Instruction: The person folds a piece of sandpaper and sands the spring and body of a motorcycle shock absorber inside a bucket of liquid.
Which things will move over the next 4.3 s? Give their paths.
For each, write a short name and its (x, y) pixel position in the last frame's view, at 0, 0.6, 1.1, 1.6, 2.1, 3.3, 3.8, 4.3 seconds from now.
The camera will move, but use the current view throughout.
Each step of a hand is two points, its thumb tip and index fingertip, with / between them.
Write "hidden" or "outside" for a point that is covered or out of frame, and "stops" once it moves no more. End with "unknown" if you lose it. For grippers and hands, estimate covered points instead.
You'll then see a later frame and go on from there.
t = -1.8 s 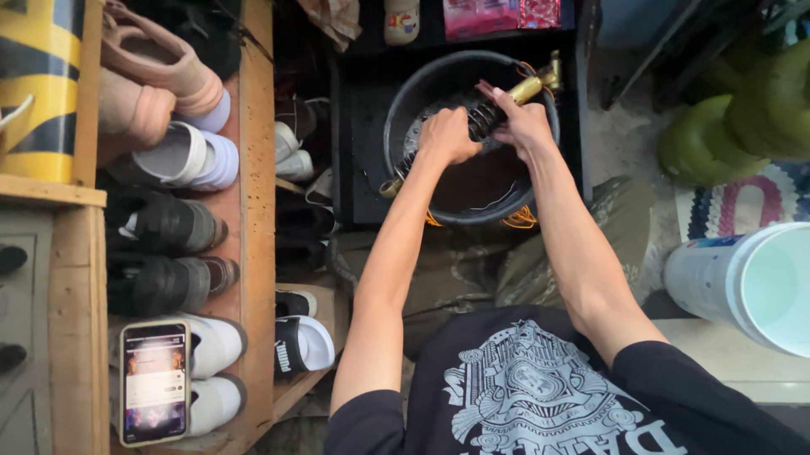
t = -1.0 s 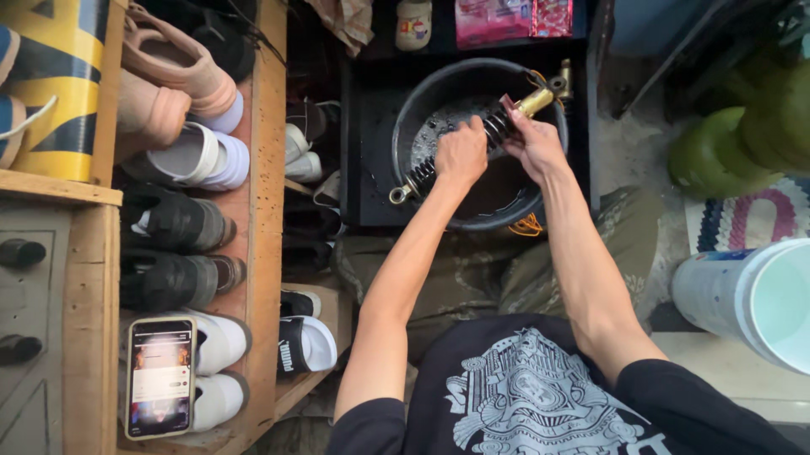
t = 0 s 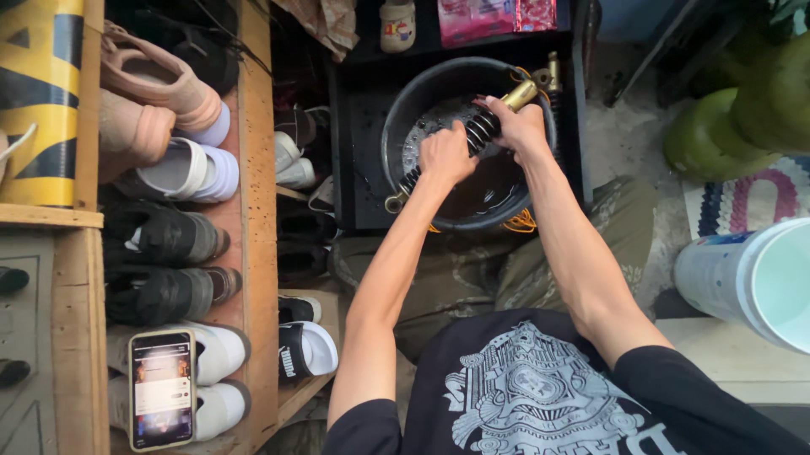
small reddish-brown sandpaper piece: (482, 102) (496, 105) (499, 110) (494, 98) (495, 106) hidden (501, 109) (493, 103)
right hand: (493, 100)/(495, 114) (501, 105)/(501, 130) (501, 109)/(492, 118) (497, 96)/(491, 107) (499, 101)/(491, 110) (498, 101)/(495, 114) (509, 110)/(496, 118) (496, 98)/(496, 110)

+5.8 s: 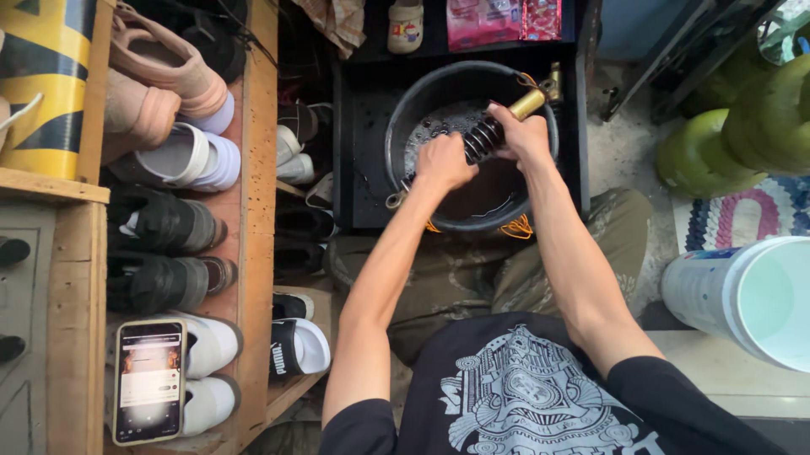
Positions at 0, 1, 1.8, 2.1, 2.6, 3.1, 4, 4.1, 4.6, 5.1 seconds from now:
small reddish-brown sandpaper piece: (491, 109) (496, 108) (502, 116) (498, 112) (506, 115) (491, 103) (492, 102) (496, 104) (492, 103) (503, 114)
right hand: (494, 108)/(498, 126) (497, 109)/(498, 126) (505, 118)/(498, 129) (500, 113)/(500, 130) (508, 113)/(503, 126) (492, 103)/(500, 121) (501, 107)/(493, 114) (503, 113)/(493, 118) (497, 107)/(498, 125) (507, 121)/(498, 128)

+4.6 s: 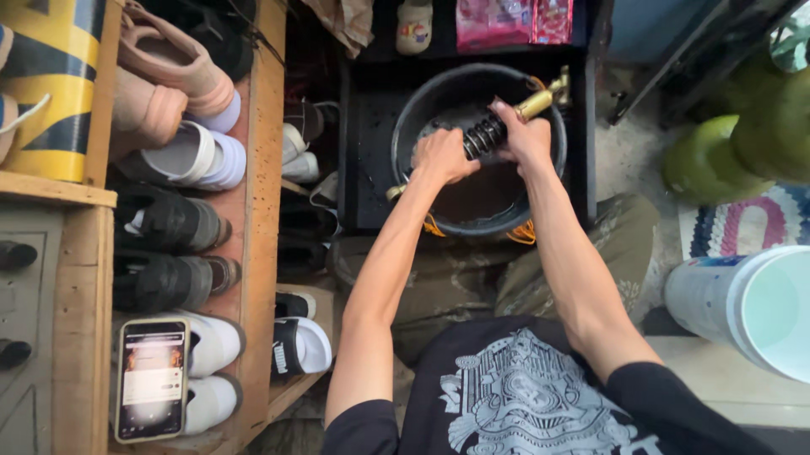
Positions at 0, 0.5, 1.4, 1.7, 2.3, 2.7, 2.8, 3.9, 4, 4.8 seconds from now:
small reddish-brown sandpaper piece: (496, 104) (507, 115) (492, 110) (491, 100) (503, 114) (504, 120) (510, 125) (517, 120) (518, 113) (503, 111)
left hand: (476, 164)/(456, 146) (475, 164)/(457, 153) (472, 168)/(452, 150) (476, 162)/(456, 140) (479, 164)/(453, 143) (482, 155)/(449, 140) (478, 153)/(446, 133) (475, 150)/(448, 133) (477, 151)/(448, 133) (486, 152)/(498, 95)
right hand: (501, 108)/(502, 125) (511, 122)/(501, 129) (499, 111)/(496, 130) (500, 107)/(501, 125) (508, 119)/(498, 129) (506, 122)/(517, 133) (509, 127)/(518, 133) (514, 121)/(513, 139) (524, 116)/(522, 126) (506, 111)/(517, 114)

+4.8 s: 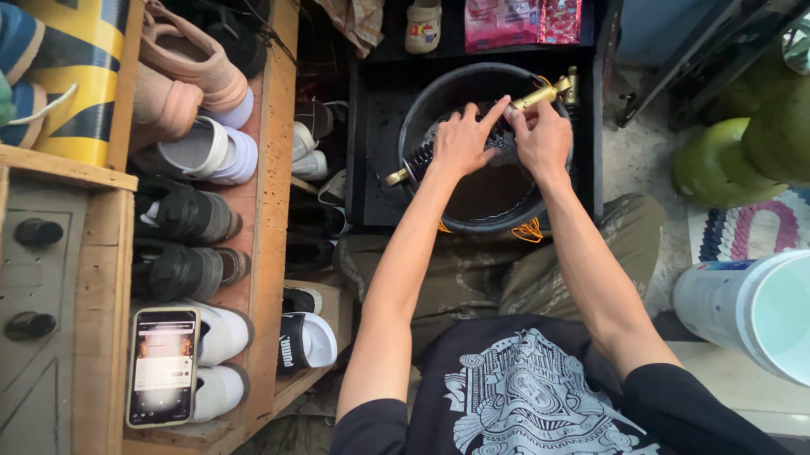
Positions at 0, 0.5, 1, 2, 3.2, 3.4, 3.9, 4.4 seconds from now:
small reddish-brown sandpaper piece: (513, 111) (508, 102) (504, 104) (501, 100) (485, 108) (487, 120) (471, 124) (518, 124)
left hand: (494, 151)/(508, 95) (495, 146)/(496, 104) (497, 146)/(494, 100) (478, 161)/(451, 125) (473, 158)/(452, 136) (473, 160)/(451, 140) (472, 162)/(448, 139) (473, 158)/(448, 130)
right hand: (515, 111)/(526, 114) (515, 122)/(511, 105) (520, 134)/(502, 107) (517, 113)/(512, 86) (504, 134)/(488, 108) (510, 153)/(498, 114) (495, 155)/(478, 120) (519, 130)/(527, 123)

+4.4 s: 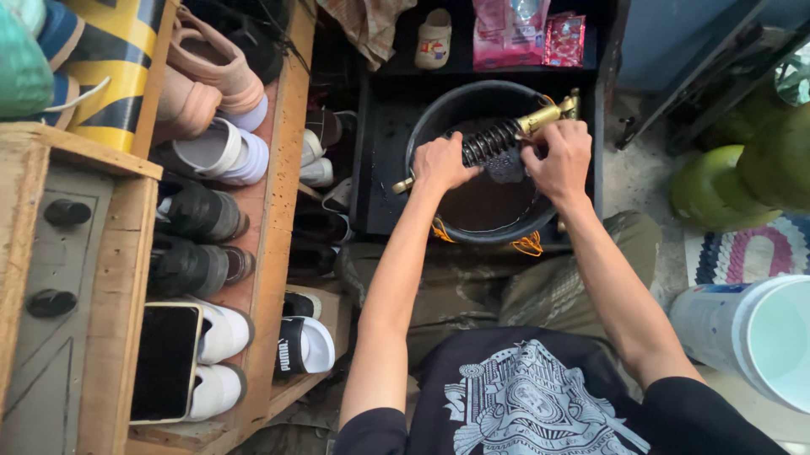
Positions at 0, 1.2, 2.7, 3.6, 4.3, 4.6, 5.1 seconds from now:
small reddish-brown sandpaper piece: (525, 139) (510, 116) (520, 129) (519, 131) (521, 134) (518, 132) (481, 144)
left hand: (480, 170)/(456, 142) (509, 158)/(477, 139) (507, 159)/(475, 150) (505, 158)/(474, 150) (506, 164)/(475, 148) (479, 176)/(463, 140) (463, 176)/(442, 152)
right hand: (526, 145)/(534, 138) (512, 115)/(515, 130) (523, 133)/(520, 153) (521, 131)/(514, 144) (526, 133)/(519, 152) (516, 134)/(516, 167) (480, 148)/(486, 175)

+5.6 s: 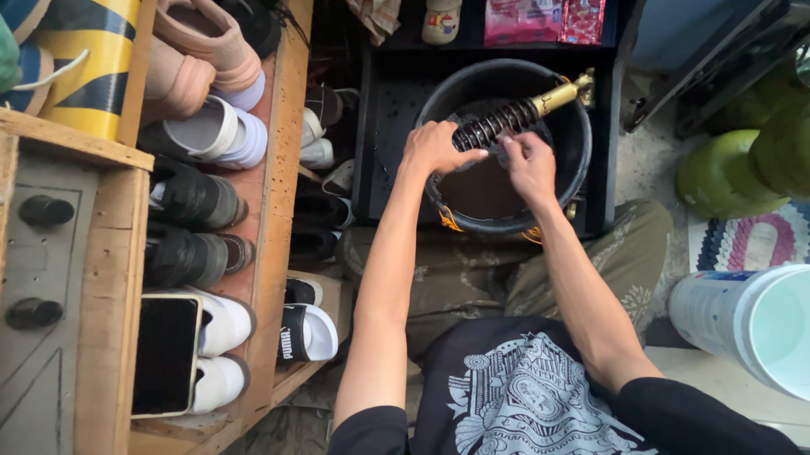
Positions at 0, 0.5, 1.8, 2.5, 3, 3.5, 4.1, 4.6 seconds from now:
small reddish-brown sandpaper piece: (505, 135) (517, 129) (488, 128) (487, 126) (483, 126) (486, 125) (491, 134) (491, 147)
left hand: (484, 156)/(451, 137) (478, 125)/(452, 143) (480, 147)/(456, 140) (480, 122)/(477, 112) (472, 116)/(467, 113) (472, 115)/(474, 111) (474, 145)/(470, 117) (474, 152)/(473, 127)
right hand: (508, 139)/(507, 147) (515, 135)/(524, 130) (496, 141)/(501, 132) (492, 134)/(499, 130) (494, 141)/(500, 139) (493, 144)/(501, 146) (493, 147)/(496, 145) (496, 150)/(499, 147)

